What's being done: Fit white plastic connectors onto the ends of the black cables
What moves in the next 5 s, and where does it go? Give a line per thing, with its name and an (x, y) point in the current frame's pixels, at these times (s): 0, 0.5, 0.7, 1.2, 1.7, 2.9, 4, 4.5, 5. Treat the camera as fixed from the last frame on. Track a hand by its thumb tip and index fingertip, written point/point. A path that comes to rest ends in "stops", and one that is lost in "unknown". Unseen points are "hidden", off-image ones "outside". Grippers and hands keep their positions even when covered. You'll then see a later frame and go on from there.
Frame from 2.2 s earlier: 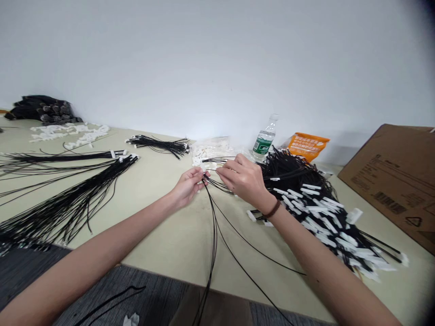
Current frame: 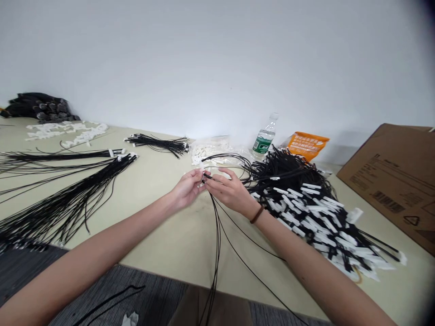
black cable bundle with white connectors: (212, 183) (211, 181) (210, 181) (212, 182) (212, 181) (213, 182) (207, 177) (200, 171) (198, 170)
left hand: (206, 173)/(206, 173) (203, 171)/(202, 172) (200, 170)/(201, 172) (203, 170)/(203, 172) (206, 170)/(204, 172) (207, 171)/(205, 172) (202, 166)/(200, 168) (191, 159)/(189, 162) (189, 162)/(188, 161)
right hand: (211, 188)/(206, 190) (218, 170)/(212, 170) (235, 151)/(231, 151) (228, 159)/(226, 162) (220, 169)/(221, 174) (220, 171)/(222, 177) (206, 184)/(201, 182) unknown

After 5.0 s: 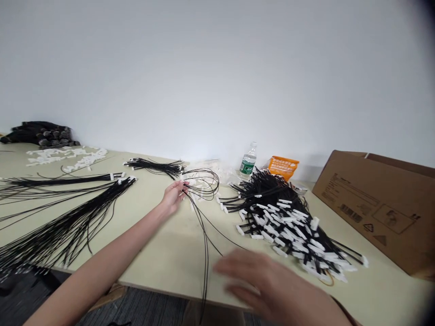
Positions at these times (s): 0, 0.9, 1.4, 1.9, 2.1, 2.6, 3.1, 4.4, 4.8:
black cable bundle with white connectors: (194, 190) (219, 147) (224, 148) (225, 146) (224, 144) (219, 142) (222, 148) (223, 153) (221, 157)
left hand: (186, 184)/(186, 183) (211, 144)/(209, 145) (214, 147)/(214, 145) (215, 143)/(215, 141) (214, 142)/(215, 140) (210, 142)/(209, 140) (214, 149)/(215, 149) (220, 147)/(219, 151) (219, 148)/(218, 153)

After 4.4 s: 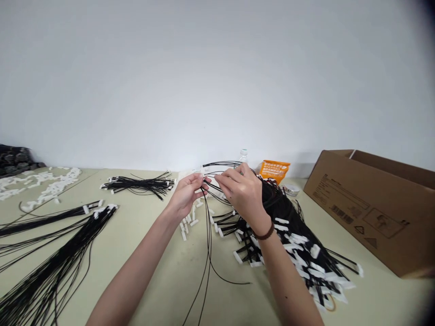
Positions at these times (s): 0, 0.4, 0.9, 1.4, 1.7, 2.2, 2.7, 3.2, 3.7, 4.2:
left hand: (208, 177)/(207, 180) (207, 177)/(206, 181) (208, 178)/(208, 182) (211, 179)/(210, 184) (203, 178)/(204, 179) (198, 177)/(199, 175) (198, 177)/(199, 176) (196, 178)/(195, 178) (201, 177)/(202, 178) (204, 177)/(204, 178)
right hand: (218, 178)/(216, 183) (217, 180)/(215, 183) (215, 179)/(215, 183) (215, 179)/(214, 184) (215, 180)/(208, 178) (204, 191)/(200, 192) (205, 190)/(199, 191) (253, 160)/(249, 157) (215, 177)/(214, 182) (215, 178)/(215, 183)

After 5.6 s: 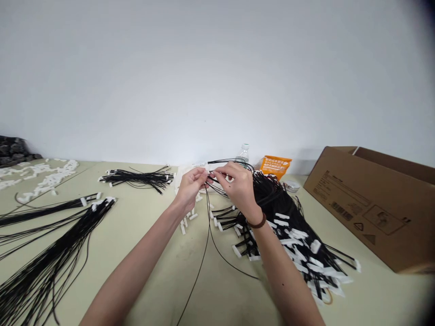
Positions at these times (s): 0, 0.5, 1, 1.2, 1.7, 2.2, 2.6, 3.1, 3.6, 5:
black cable bundle with white connectors: (213, 182) (213, 181) (213, 181) (213, 181) (214, 180) (214, 180) (213, 180) (209, 167) (210, 167) (211, 178)
left hand: (212, 171)/(209, 175) (213, 172)/(210, 177) (213, 172)/(210, 177) (214, 172)/(210, 177) (213, 171)/(211, 176) (212, 171)/(210, 175) (211, 169)/(210, 173) (193, 164)/(194, 163) (196, 165)/(197, 164) (204, 169)/(204, 172)
right hand: (216, 172)/(214, 175) (216, 173)/(212, 178) (215, 173)/(211, 177) (216, 173)/(212, 178) (218, 170)/(213, 173) (218, 172)/(212, 174) (218, 172)/(212, 174) (206, 180)/(201, 181) (206, 179)/(202, 179) (224, 170)/(221, 171)

